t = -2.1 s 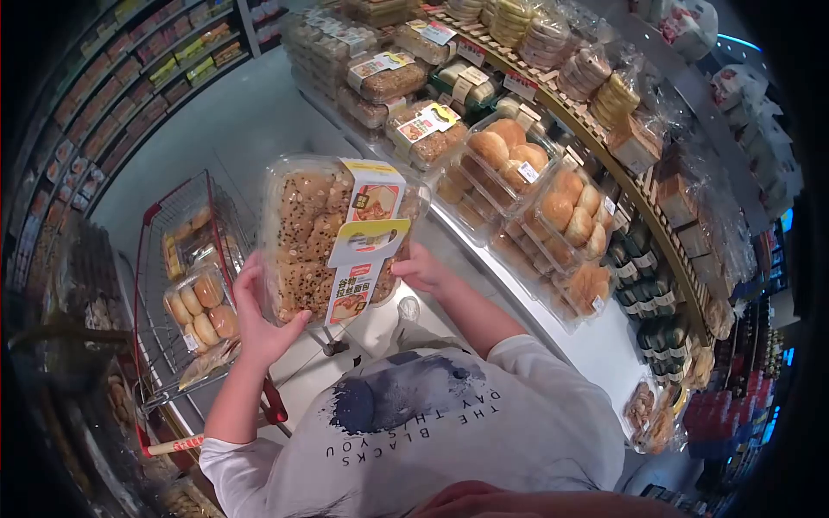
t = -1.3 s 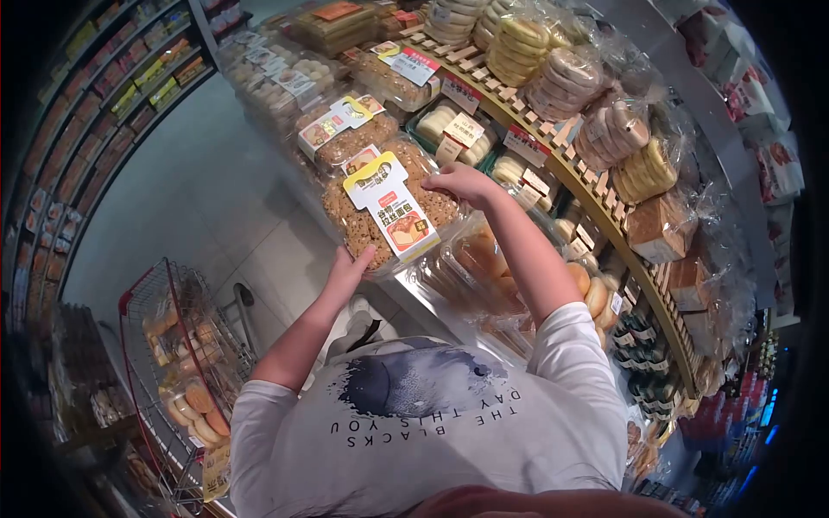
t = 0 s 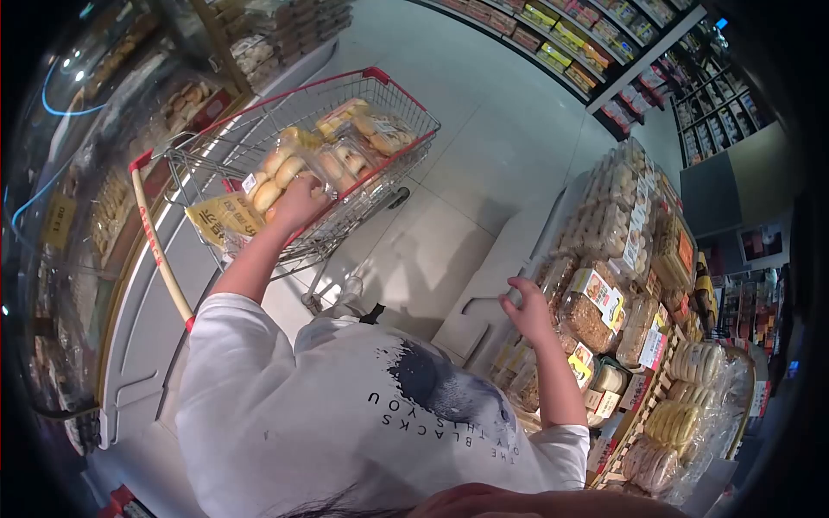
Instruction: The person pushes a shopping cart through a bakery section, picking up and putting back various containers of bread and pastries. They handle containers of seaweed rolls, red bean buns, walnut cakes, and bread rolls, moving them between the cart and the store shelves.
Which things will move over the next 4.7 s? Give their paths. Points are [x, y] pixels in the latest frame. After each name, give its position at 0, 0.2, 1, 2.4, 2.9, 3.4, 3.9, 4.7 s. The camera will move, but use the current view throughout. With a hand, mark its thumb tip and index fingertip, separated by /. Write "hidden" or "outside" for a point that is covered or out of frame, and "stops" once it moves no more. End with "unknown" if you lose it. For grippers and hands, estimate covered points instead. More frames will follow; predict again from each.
clear box of golden bread rolls: [285, 184] [288, 190] [293, 194] [542, 208] [562, 348] outside outside outside
left hand: [325, 195]/[316, 183] [275, 167]/[256, 153] [278, 163]/[286, 151] [500, 177]/[502, 194] [516, 309]/[531, 290] outside/[473, 509] outside [469, 401]/[463, 397]
right hand: [505, 297]/[512, 281] [446, 249]/[453, 239] [403, 213]/[400, 214] [548, 233]/[583, 241] [558, 407]/[583, 404] outside outside outside

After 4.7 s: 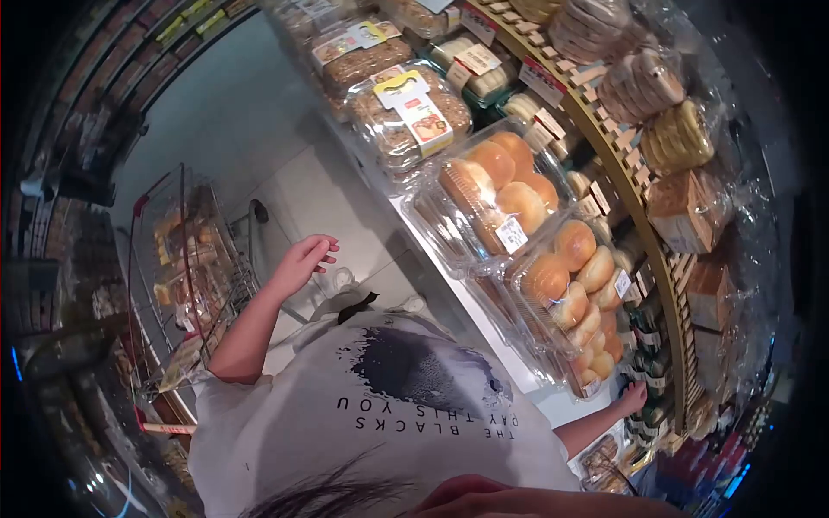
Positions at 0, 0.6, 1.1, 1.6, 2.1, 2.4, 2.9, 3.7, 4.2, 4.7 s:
clear box of brown swirl pastries: [198, 299] [198, 299] [195, 297] [165, 284] [114, 206] [456, 316] [560, 440] outside [580, 513] [612, 496]
left hand: [325, 243]/[335, 243] [162, 287]/[159, 297] [175, 296]/[174, 289] [151, 285]/[140, 282] [97, 246]/[68, 226] [357, 332]/[361, 199] [576, 415]/[582, 387] [561, 512]/[569, 496] [589, 500]/[594, 486] [612, 482]/[611, 473]
right hand: [644, 381]/[641, 381] [595, 165]/[605, 162] [444, 66]/[466, 63] [472, 121]/[486, 115] [533, 321]/[550, 296] [473, 439]/[531, 378] [560, 493]/[551, 480] outside outside [601, 517]/[599, 515]

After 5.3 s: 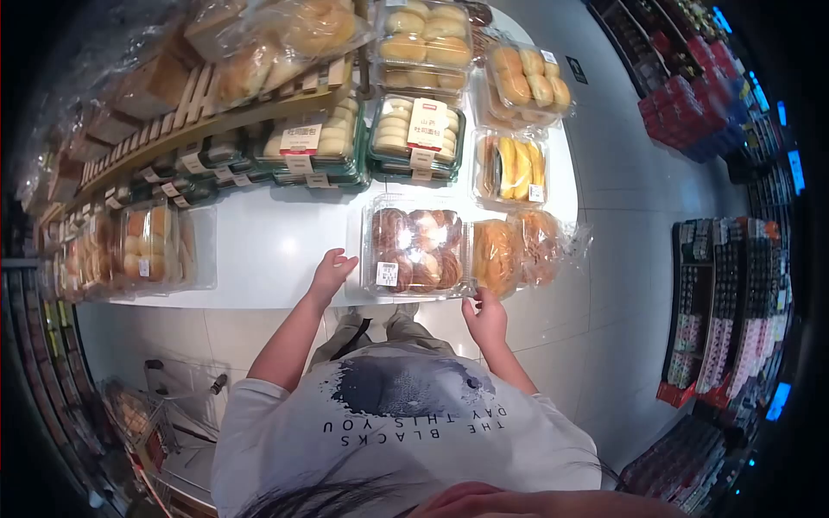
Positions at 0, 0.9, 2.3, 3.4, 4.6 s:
clear box of speckled cake rolls with green label: [106, 412] [106, 412] [106, 412] [100, 407] [53, 376]
left hand: [354, 260]/[341, 251] [232, 443]/[237, 442] [93, 398]/[93, 400] [100, 412]/[104, 412] [54, 381]/[57, 389]
right hand: [464, 301]/[478, 289] [165, 391]/[160, 383] [100, 334]/[103, 332] [77, 356]/[79, 354] [51, 366]/[55, 370]

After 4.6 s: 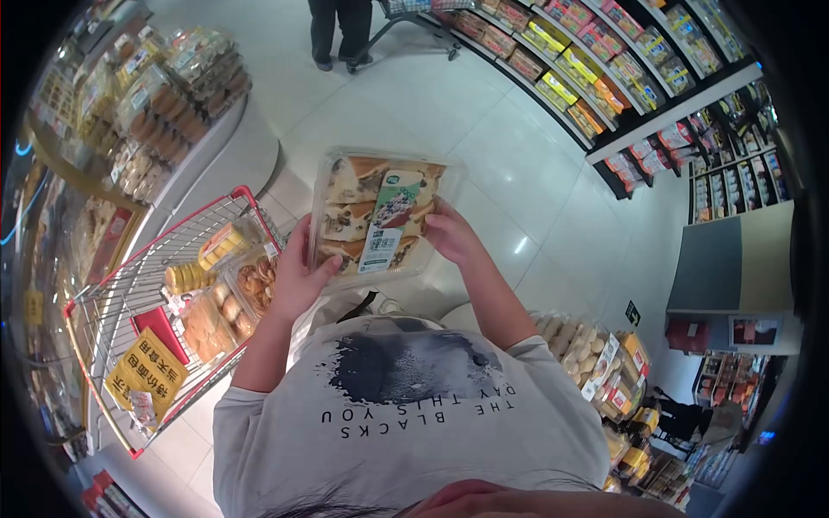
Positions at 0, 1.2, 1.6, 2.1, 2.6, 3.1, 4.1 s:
clear box of speckled cake rolls with green label: [380, 218] [280, 63] [220, 25] [189, 49] [173, 58] stops
clear box of brown swirl pastries: [256, 280] [256, 280] [256, 280] [256, 280] [253, 282] [250, 278] [186, 240]
left hand: [338, 257]/[317, 216] [259, 92]/[262, 98] [229, 150]/[234, 161] [250, 261]/[256, 280] [245, 293]/[229, 309] [248, 288]/[233, 298] [187, 267]/[198, 286]
right hand: [426, 215]/[413, 196] [320, 56]/[313, 56] [253, 14]/[249, 14] [212, 27]/[213, 30] [221, 19]/[223, 18] [173, 47]/[171, 48] [162, 205]/[165, 217]

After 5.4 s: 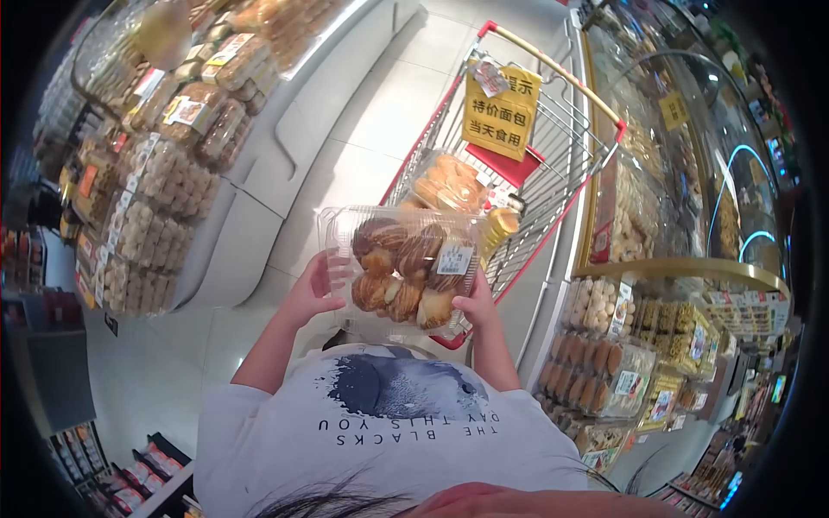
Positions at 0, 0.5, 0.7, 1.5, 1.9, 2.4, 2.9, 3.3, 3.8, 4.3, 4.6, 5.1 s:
clear box of brown swirl pastries: [404, 268] [253, 245] [220, 226] [296, 81] [346, 24] outside outside outside outside outside stops
left hand: [346, 302]/[338, 251] [211, 271]/[210, 254] [181, 252]/[184, 237] [255, 81]/[258, 80] [315, 18]/[318, 21] outside outside outside outside outside outside outside
right hand: [455, 299]/[456, 251] [276, 222]/[284, 211] [234, 207]/[246, 191] [324, 66]/[329, 75] [374, 13]/[376, 20] outside/[427, 2] outside outside outside outside outside outside

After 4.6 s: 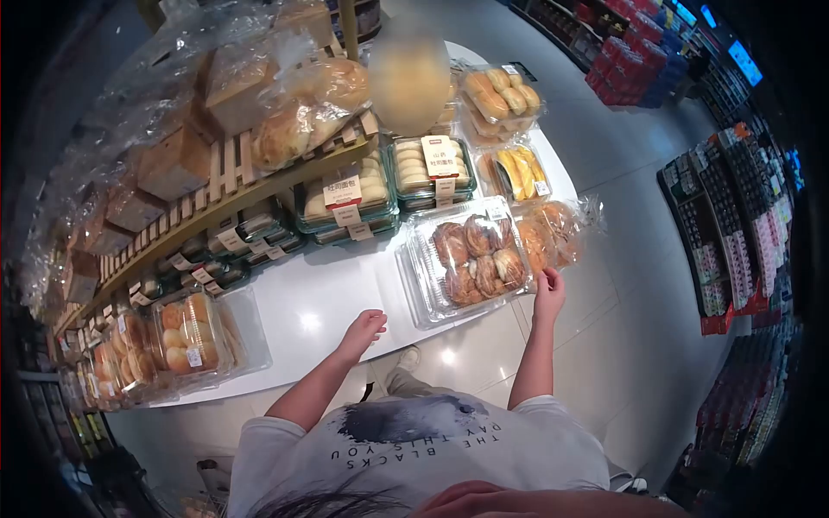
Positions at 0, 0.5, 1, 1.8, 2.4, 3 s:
left hand: [384, 317]/[382, 313] [293, 452]/[291, 447] outside outside outside outside
right hand: [539, 272]/[544, 268] [268, 342]/[260, 332] [182, 457]/[179, 454] [189, 474]/[190, 473] [190, 476]/[191, 475] outside/[217, 517]

